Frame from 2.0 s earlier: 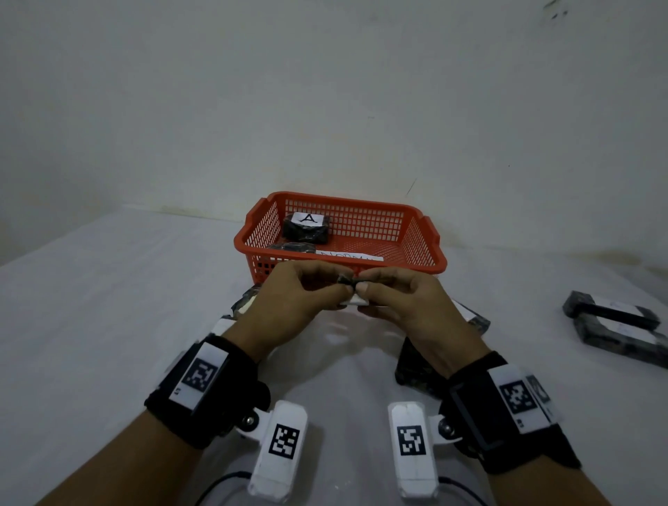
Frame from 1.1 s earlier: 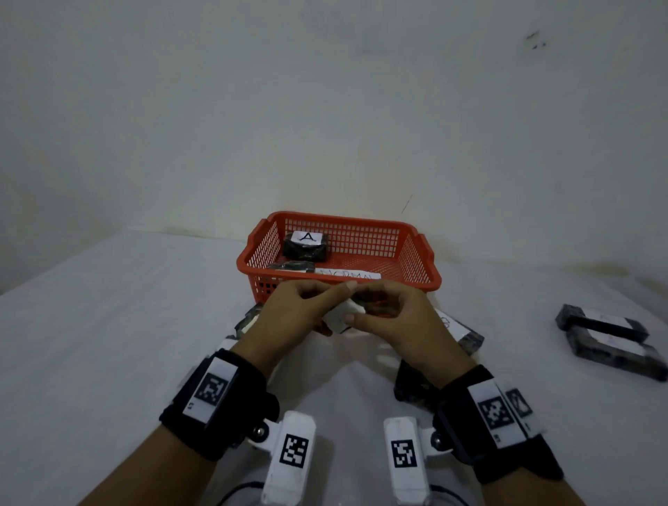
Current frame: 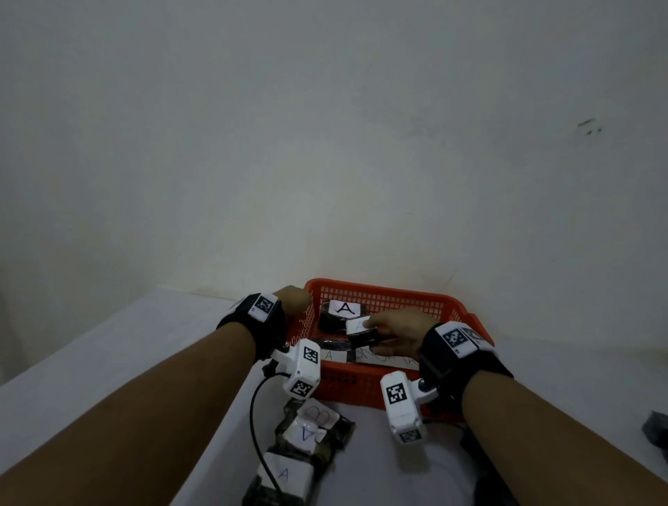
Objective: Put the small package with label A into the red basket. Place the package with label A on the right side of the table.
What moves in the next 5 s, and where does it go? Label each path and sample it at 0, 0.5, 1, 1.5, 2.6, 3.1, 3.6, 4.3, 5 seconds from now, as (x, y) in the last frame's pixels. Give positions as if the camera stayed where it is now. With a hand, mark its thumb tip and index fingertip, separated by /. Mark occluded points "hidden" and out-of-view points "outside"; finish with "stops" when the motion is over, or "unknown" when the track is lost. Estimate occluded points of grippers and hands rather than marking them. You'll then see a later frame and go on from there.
small black package with white label: (361, 332) (335, 322) (366, 312) (387, 326) (371, 327) stops
camouflage block package labeled A: (282, 482) (282, 482) (282, 482) (282, 482) (282, 482) (282, 482) (282, 482) (302, 439) (421, 393)
left hand: (309, 302)/(311, 314) (305, 312)/(314, 317) (314, 297)/(314, 306) (313, 299)/(317, 307) (320, 284)/(312, 297) (336, 267)/(335, 264) (293, 449)/(305, 402) (283, 479)/(299, 421) (411, 397)/(419, 376)
right hand: (364, 330)/(369, 330) (339, 323)/(344, 321) (373, 309)/(377, 310) (395, 325)/(399, 322) (386, 299)/(395, 306) (374, 278)/(378, 267) (288, 456)/(303, 390) (305, 476)/(308, 416) (438, 394)/(419, 379)

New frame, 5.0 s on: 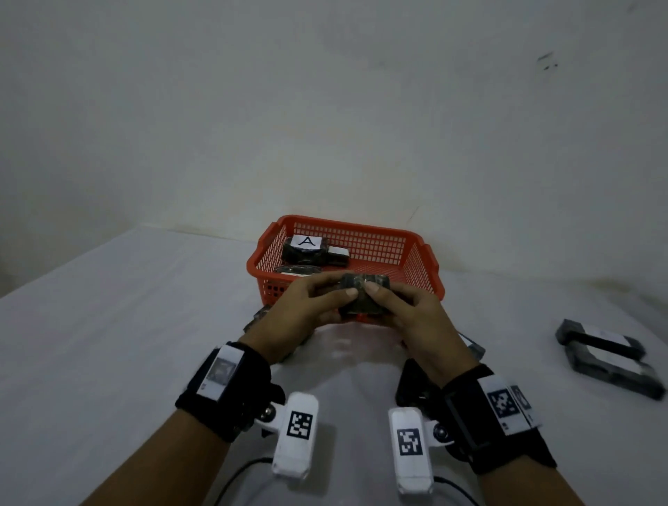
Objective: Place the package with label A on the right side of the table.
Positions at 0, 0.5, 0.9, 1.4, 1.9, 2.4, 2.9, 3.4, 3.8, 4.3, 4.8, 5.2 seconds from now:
camouflage block package labeled A: (364, 293) (363, 308) (367, 311) (370, 311) (373, 321) (369, 316) (371, 315) (372, 319) (378, 325) (376, 329) (375, 313) (381, 311)
left hand: (352, 291)/(362, 278) (354, 306)/(361, 289) (356, 308)/(364, 293) (358, 327)/(360, 282) (365, 314)/(373, 293) (361, 315)/(363, 282) (363, 308)/(368, 294) (365, 319)/(370, 295) (372, 328)/(370, 290) (358, 316)/(371, 307) (360, 325)/(360, 284) (371, 316)/(369, 288)
right hand: (372, 287)/(363, 281) (374, 307)/(365, 295) (371, 318)/(368, 300) (389, 303)/(372, 297) (376, 317)/(370, 306) (373, 323)/(372, 297) (379, 313)/(370, 302) (375, 326)/(374, 302) (383, 317)/(375, 307) (379, 315)/(373, 305) (396, 305)/(375, 298) (383, 317)/(379, 295)

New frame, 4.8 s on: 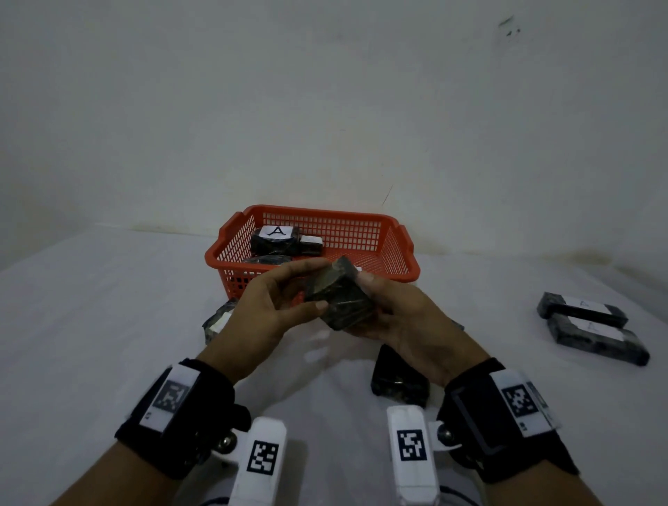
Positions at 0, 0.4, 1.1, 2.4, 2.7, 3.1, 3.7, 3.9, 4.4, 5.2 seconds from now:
camouflage block package labeled A: (340, 293) (347, 291) (337, 294) (345, 305) (336, 300) (331, 288) (489, 272) (617, 299) outside outside
left hand: (323, 307)/(323, 264) (334, 296)/(333, 267) (327, 301)/(330, 267) (332, 298)/(343, 286) (322, 289)/(337, 287) (306, 274)/(328, 273) (477, 255)/(471, 257) (616, 279)/(591, 292) outside outside
right hand: (360, 280)/(341, 278) (348, 296)/(346, 275) (343, 304)/(342, 276) (345, 288)/(337, 288) (340, 302)/(335, 284) (346, 301)/(344, 277) (503, 262)/(486, 273) (631, 285)/(604, 293) outside outside

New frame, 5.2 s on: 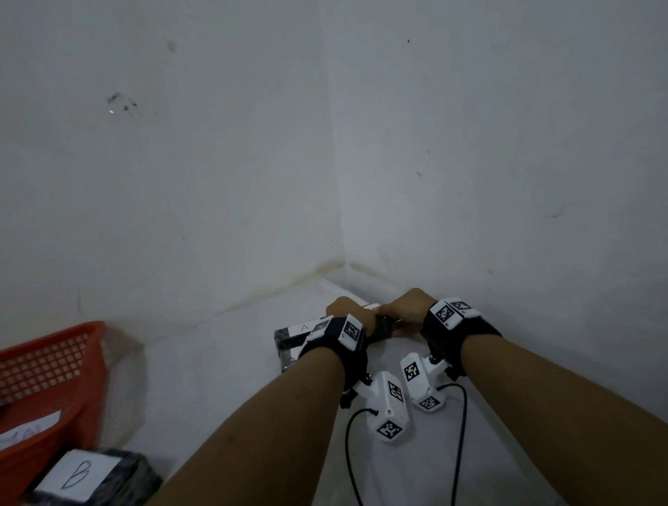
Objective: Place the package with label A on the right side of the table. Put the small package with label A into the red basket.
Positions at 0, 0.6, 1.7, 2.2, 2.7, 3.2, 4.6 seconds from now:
camouflage block package labeled A: (380, 323) (361, 332) hidden hidden hidden hidden hidden
left hand: (363, 305)/(359, 314) (276, 307)/(269, 319) outside outside outside outside outside
right hand: (373, 316)/(382, 320) (317, 286)/(325, 281) outside outside outside outside outside

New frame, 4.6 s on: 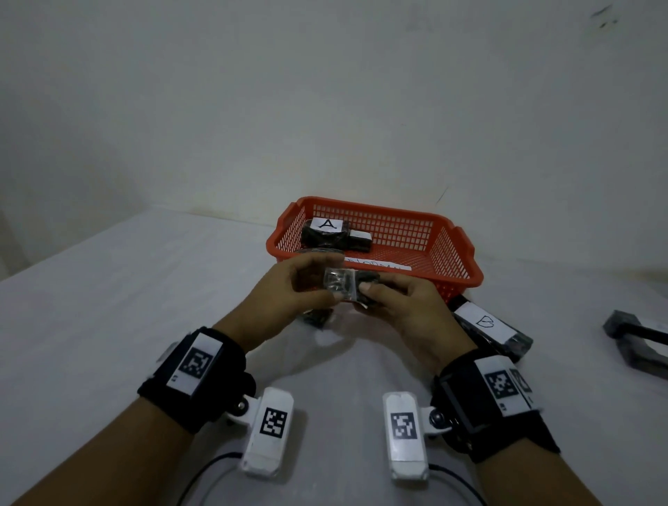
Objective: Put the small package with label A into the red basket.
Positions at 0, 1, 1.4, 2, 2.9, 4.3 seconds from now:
left hand: (338, 293)/(346, 262) (333, 291)/(340, 263) (335, 282)/(345, 268) (331, 287)/(343, 266) (343, 281)/(351, 261) (351, 289)/(354, 256)
right hand: (364, 286)/(358, 278) (356, 291)/(350, 277) (364, 284)/(356, 277) (361, 286)/(358, 272) (363, 289)/(353, 275) (362, 289)/(365, 262)

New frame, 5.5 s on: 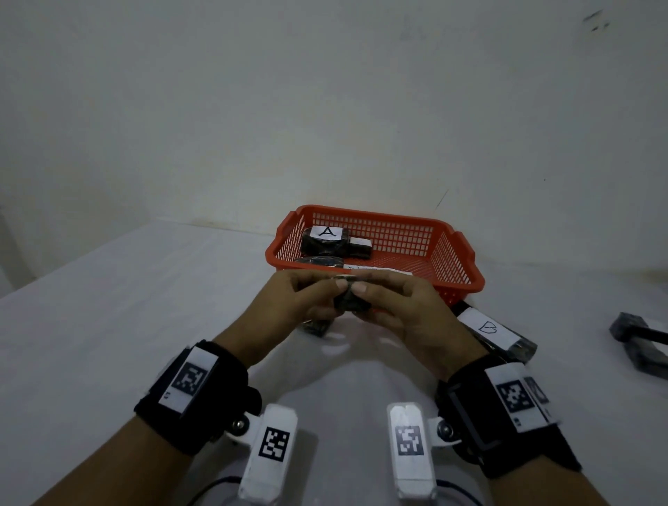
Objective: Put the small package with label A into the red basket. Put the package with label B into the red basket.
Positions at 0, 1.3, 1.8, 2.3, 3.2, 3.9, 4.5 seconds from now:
small crinkled package labeled A: (351, 295) (369, 248) (369, 271) (367, 276) (367, 272) (373, 269) (373, 269)
glossy black package: hidden (460, 388) (460, 388) (460, 388) (460, 388) (460, 388) (458, 375)
left hand: (341, 279)/(355, 274) (304, 216)/(291, 230) (295, 235)/(292, 243) (292, 233)/(294, 241) (291, 236)/(292, 241) (328, 202)/(321, 186) (468, 421)/(485, 364)
right hand: (359, 288)/(347, 276) (375, 244)/(382, 238) (374, 269)/(382, 275) (383, 279)/(377, 274) (381, 272)/(378, 272) (459, 262)/(463, 239) (498, 423)/(484, 380)

